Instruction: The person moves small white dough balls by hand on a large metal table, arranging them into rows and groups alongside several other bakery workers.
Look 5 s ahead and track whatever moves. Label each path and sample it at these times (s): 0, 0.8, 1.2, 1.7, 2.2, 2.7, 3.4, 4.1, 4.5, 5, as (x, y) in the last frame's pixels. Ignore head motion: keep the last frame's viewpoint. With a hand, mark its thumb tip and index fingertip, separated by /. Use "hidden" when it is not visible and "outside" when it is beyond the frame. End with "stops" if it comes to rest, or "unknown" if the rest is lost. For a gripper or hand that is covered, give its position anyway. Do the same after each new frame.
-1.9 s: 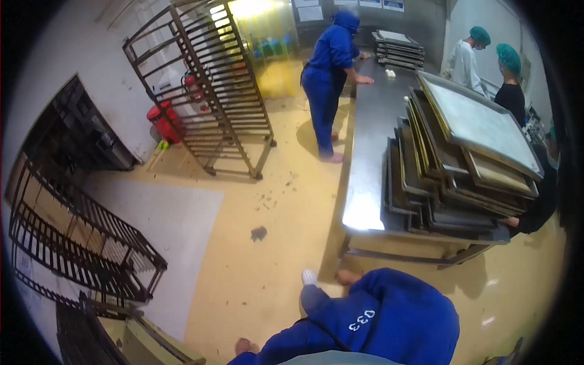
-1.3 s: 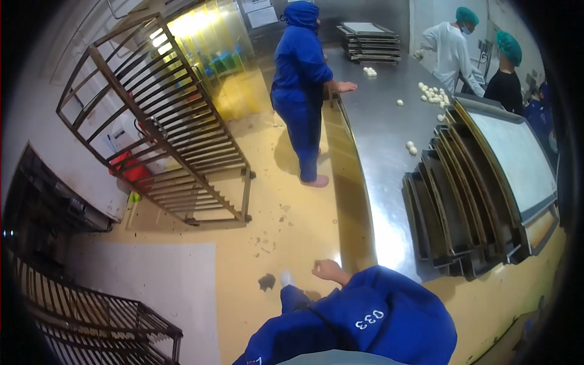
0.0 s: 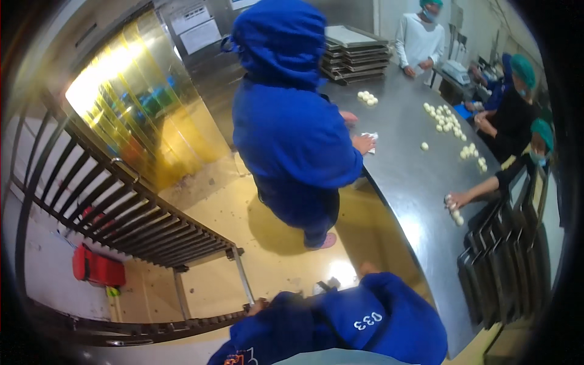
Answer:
left hand: (266, 303)/(265, 301) (244, 251)/(245, 254) (231, 233)/(233, 235) (222, 179)/(223, 182) (262, 136)/(267, 143) (332, 107)/(337, 105) (357, 107)/(362, 102) (357, 99)/(356, 99) (350, 103)/(352, 100) (356, 102)/(360, 99)
right hand: (356, 272)/(356, 271) (336, 250)/(339, 252) (284, 218)/(287, 219) (284, 187)/(287, 189) (287, 193)/(291, 198) (320, 154)/(325, 154) (371, 154)/(372, 152) (369, 159)/(369, 160) (369, 155)/(372, 155) (372, 155)/(375, 155)

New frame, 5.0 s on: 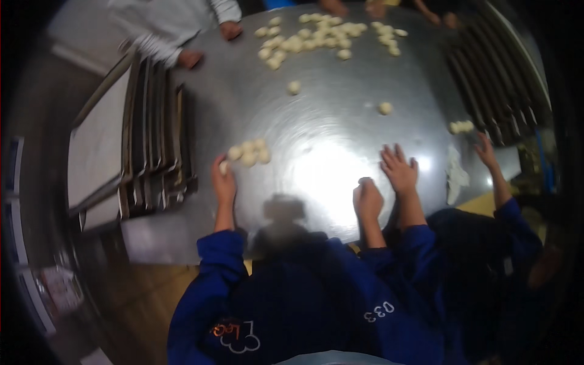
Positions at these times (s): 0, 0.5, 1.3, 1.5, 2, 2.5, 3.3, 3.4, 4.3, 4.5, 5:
small white dough ball: (224, 167) (235, 165) stops
small white dough ball: (385, 109) (385, 109) (335, 160) (319, 175) (279, 214) (238, 249) (248, 241) (247, 242) (256, 242) (252, 243) (252, 237)
small white dough ball: (294, 88) (294, 88) (294, 88) (293, 89) hidden hidden (254, 229) (253, 230) (248, 232) (251, 228) (258, 223)
left hand: (227, 166)/(221, 156) (240, 169)/(223, 153) (239, 205)/(225, 186) (237, 201)/(224, 183) (265, 190)/(274, 187) (249, 236)/(248, 232) (248, 227)/(261, 215) (246, 227)/(261, 215) (233, 230)/(255, 217) (235, 225)/(258, 212) (250, 218)/(269, 207)
right hand: (359, 192)/(359, 186) (354, 176)/(355, 168) (318, 87)/(326, 71) (287, 95)/(290, 85) (266, 216)/(266, 184) (319, 228)/(315, 221) (321, 190)/(340, 169) (322, 182)/(342, 161) (286, 141)/(292, 118) (290, 162)/(294, 138) (319, 272)/(319, 254)

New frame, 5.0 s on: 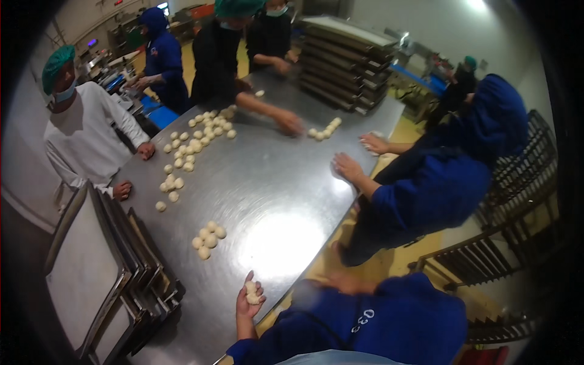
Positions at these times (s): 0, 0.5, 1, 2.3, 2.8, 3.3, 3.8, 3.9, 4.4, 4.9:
small white dough ball: (253, 298) (254, 293) (276, 251) (259, 280) (262, 270) (254, 261) (252, 239) (270, 231) (279, 244) (271, 240)
small white dough ball: (250, 287) (250, 283) hidden hidden (305, 227) (303, 218) (289, 213) (286, 211) (302, 227) (300, 212)
left hand: (241, 288)/(250, 274) (248, 283)/(250, 270) (286, 249)/(278, 240) (263, 259)/(261, 258) (266, 266)/(263, 262) (258, 257)/(255, 255) (256, 234)/(252, 232) (274, 229)/(270, 227) (280, 237)/(278, 236) (274, 246)/(270, 244)
right hand: (326, 293)/(314, 281) (348, 291)/(347, 285) (275, 243)/(268, 248) (297, 246)/(296, 242) (303, 229)/(303, 226) (300, 220)/(302, 215) (293, 200)/(294, 196) (284, 214)/(284, 210) (298, 228)/(297, 226) (306, 212)/(307, 208)

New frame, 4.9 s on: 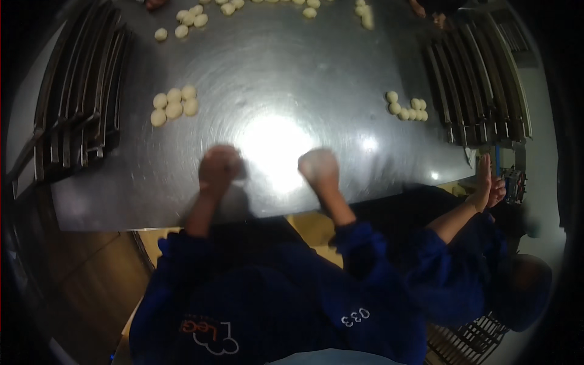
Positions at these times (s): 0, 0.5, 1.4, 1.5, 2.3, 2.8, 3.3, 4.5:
small white dough ball: (240, 154) (236, 142) hidden hidden hidden (219, 99) stops
small white dough ball: (297, 154) (309, 138) (241, 151) (241, 152) (252, 73) (217, 86) stops
left hand: (238, 161)/(237, 156) (244, 138)/(242, 129) (227, 170)/(213, 143) (213, 176)/(200, 153) (201, 178)/(198, 166) (198, 175)/(197, 167) (199, 177)/(199, 169) (186, 159)/(185, 148)
right hand: (303, 159)/(307, 156) (305, 134)/(311, 133) (259, 161)/(249, 129) (255, 163)/(246, 138) (255, 80)/(268, 72) (244, 81)/(248, 71) (244, 80)/(253, 67) (193, 93)/(198, 72)

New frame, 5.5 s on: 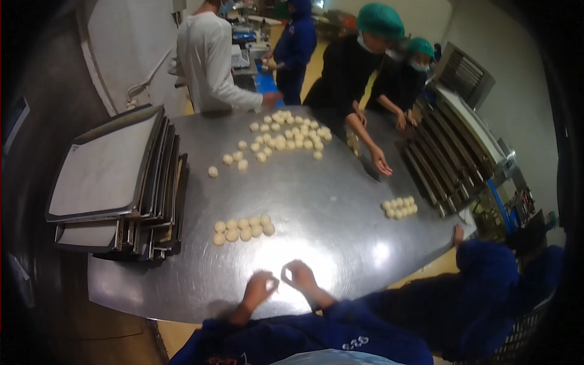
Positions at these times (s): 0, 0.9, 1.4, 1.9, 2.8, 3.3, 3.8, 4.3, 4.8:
small white dough ball: (271, 285) (252, 291) (249, 275) (252, 273) (253, 273) (302, 215) (276, 218) stops
small white dough ball: (288, 274) (316, 282) (317, 269) (301, 269) hidden hidden hidden (280, 227) (280, 227)
left hand: (274, 284)/(273, 279) (258, 288)/(259, 284) (256, 273)/(255, 270) (258, 279)/(255, 263) (253, 280)/(246, 259) (227, 277)/(224, 264) (226, 277)/(225, 269) (228, 276)/(227, 269) (223, 276)/(222, 269)
right hand: (285, 274)/(289, 271) (309, 283)/(312, 280) (313, 263)/(317, 263) (301, 274)/(302, 264) (267, 278)/(261, 264) (301, 216)/(306, 209) (272, 215)/(280, 208) (334, 250)/(335, 246) (328, 243)/(330, 243)

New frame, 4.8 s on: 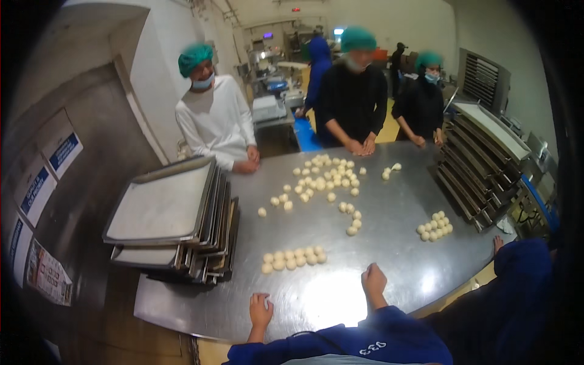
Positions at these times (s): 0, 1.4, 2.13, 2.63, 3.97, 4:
small white dough ball: (288, 205) (288, 205) (293, 208) (296, 211) (296, 303) (295, 303)
small white dough ball: (283, 198) (283, 198) (284, 197) (294, 205) (353, 311) (354, 311)
left hand: (269, 303)/(268, 297) (220, 304)/(204, 300) (222, 309)/(206, 304) (223, 310)/(206, 305) (302, 313)/(295, 296) (302, 311)/(294, 295)
right hand: (367, 271)/(369, 270) (364, 266)/(365, 265) (284, 208)/(283, 193) (293, 215)/(293, 207) (351, 307)/(357, 301) (352, 306)/(358, 299)

